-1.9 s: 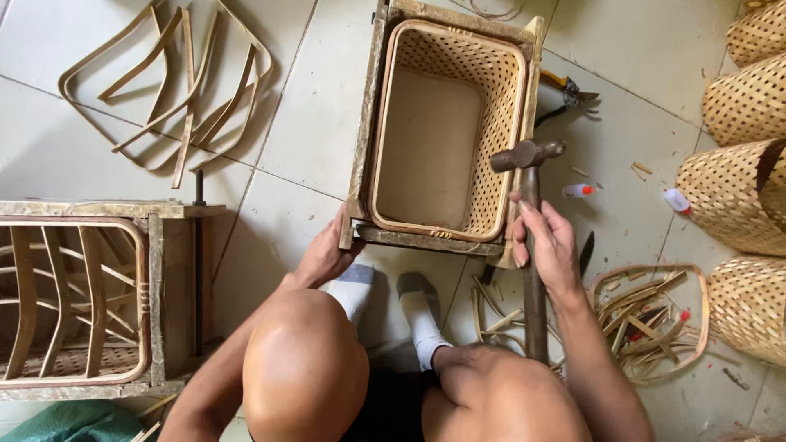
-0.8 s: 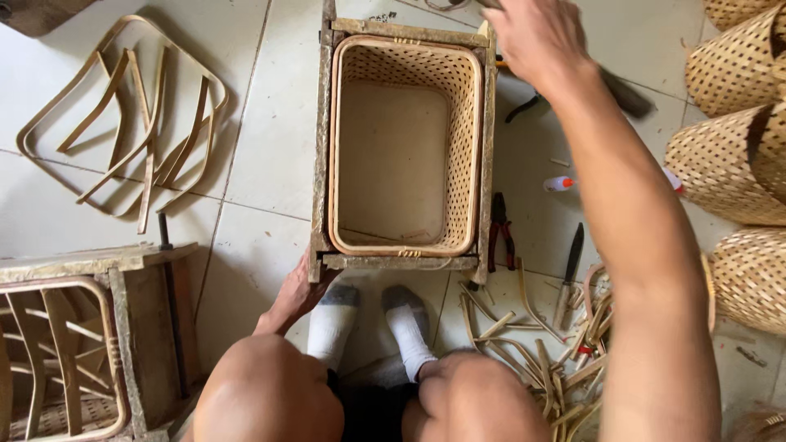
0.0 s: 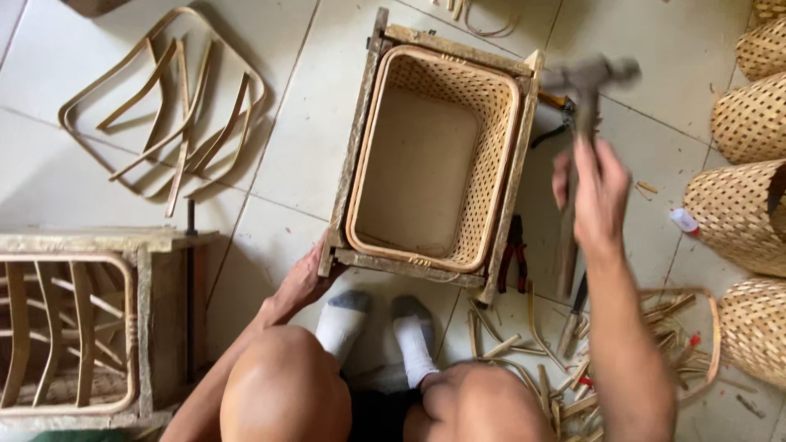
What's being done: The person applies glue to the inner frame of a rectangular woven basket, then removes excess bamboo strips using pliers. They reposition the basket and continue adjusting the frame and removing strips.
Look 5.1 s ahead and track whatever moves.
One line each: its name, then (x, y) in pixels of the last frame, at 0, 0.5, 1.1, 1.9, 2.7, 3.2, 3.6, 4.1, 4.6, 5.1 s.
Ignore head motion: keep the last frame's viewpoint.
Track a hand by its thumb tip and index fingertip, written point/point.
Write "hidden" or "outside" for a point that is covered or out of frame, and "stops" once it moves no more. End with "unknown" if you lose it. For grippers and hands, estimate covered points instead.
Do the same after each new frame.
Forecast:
rectangular woven bamboo basket: (434, 160) (434, 160) (434, 160) (431, 158) (431, 207) stops
wooden box mold: (430, 163) (425, 167) (427, 174) (426, 170) (427, 212) stops
metal-headed hammer: (581, 160) (538, 353) (529, 362) (529, 362) (529, 362) (529, 362) (528, 360) (543, 354) (521, 359) (521, 359)
dark-bladed knife: (575, 312) (575, 312) (575, 312) (575, 312) (575, 312) (575, 312) (575, 312) (575, 312) (575, 312) (605, 300)
left hand: (346, 268)/(333, 227) (343, 274)/(330, 233) (354, 279)/(344, 245) (342, 266)/(331, 232) (364, 277)/(366, 256) (357, 278)/(361, 251) (349, 281)/(353, 258) (353, 284)/(358, 257) (348, 286)/(357, 260) (352, 279)/(357, 258)
right hand: (581, 152)/(567, 157) (517, 324)/(518, 326) (471, 294)/(486, 282) (473, 287)/(483, 288) (453, 300)/(459, 287) (566, 330)/(568, 325) (510, 362)/(518, 359) (528, 344)/(541, 338) (546, 293)/(553, 283) (592, 312)/(600, 309)

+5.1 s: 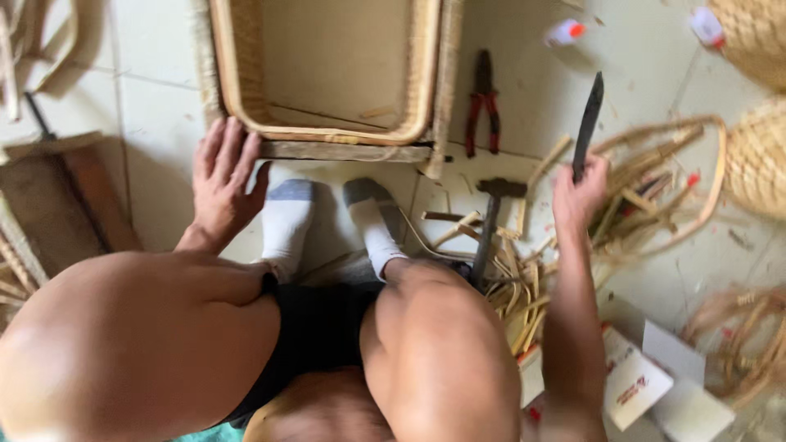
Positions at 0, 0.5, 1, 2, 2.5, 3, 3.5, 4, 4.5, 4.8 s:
rectangular woven bamboo basket: (329, 49) (329, 49) (329, 49) (328, 30) outside outside outside outside outside outside
dark-bladed knife: (582, 147) (451, 176) (438, 139) (522, 167) (506, 185) stops
left hand: (265, 162)/(258, 133) (258, 158)/(249, 129) (260, 158)/(251, 128) (297, 140)/(286, 114) (288, 138)/(284, 128) (289, 141)/(284, 120) (288, 135)/(279, 116) (268, 168)/(258, 136) (266, 175)/(264, 152) (271, 177)/(268, 157)
right hand: (566, 165)/(575, 160) (480, 198)/(475, 174) (467, 139)/(476, 142) (512, 168)/(531, 153) (411, 96)/(432, 38) (419, 100)/(445, 55) (430, 77)/(440, 39) (426, 78)/(441, 44) (441, 65)/(453, 28) (431, 69)/(443, 27)

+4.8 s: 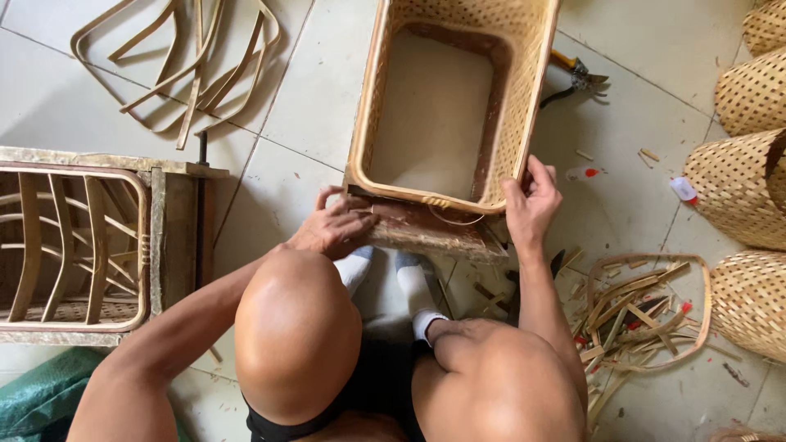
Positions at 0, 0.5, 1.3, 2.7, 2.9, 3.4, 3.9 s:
rectangular woven bamboo basket: (454, 88) (514, 107) (463, 63) (400, 46) (362, 48) (256, 42) (363, 62)
left hand: (369, 234)/(376, 218) (379, 214)/(384, 200) (412, 184)/(433, 154) (385, 171)/(388, 148) (354, 147)/(353, 124) (110, 57)/(141, 62) (229, 98)/(251, 95)
right hand: (511, 181)/(524, 157) (593, 199)/(602, 170) (556, 140)/(588, 110) (655, 148)/(636, 106) (623, 136)/(607, 109) (546, 131)/(524, 104) (580, 111)/(565, 96)

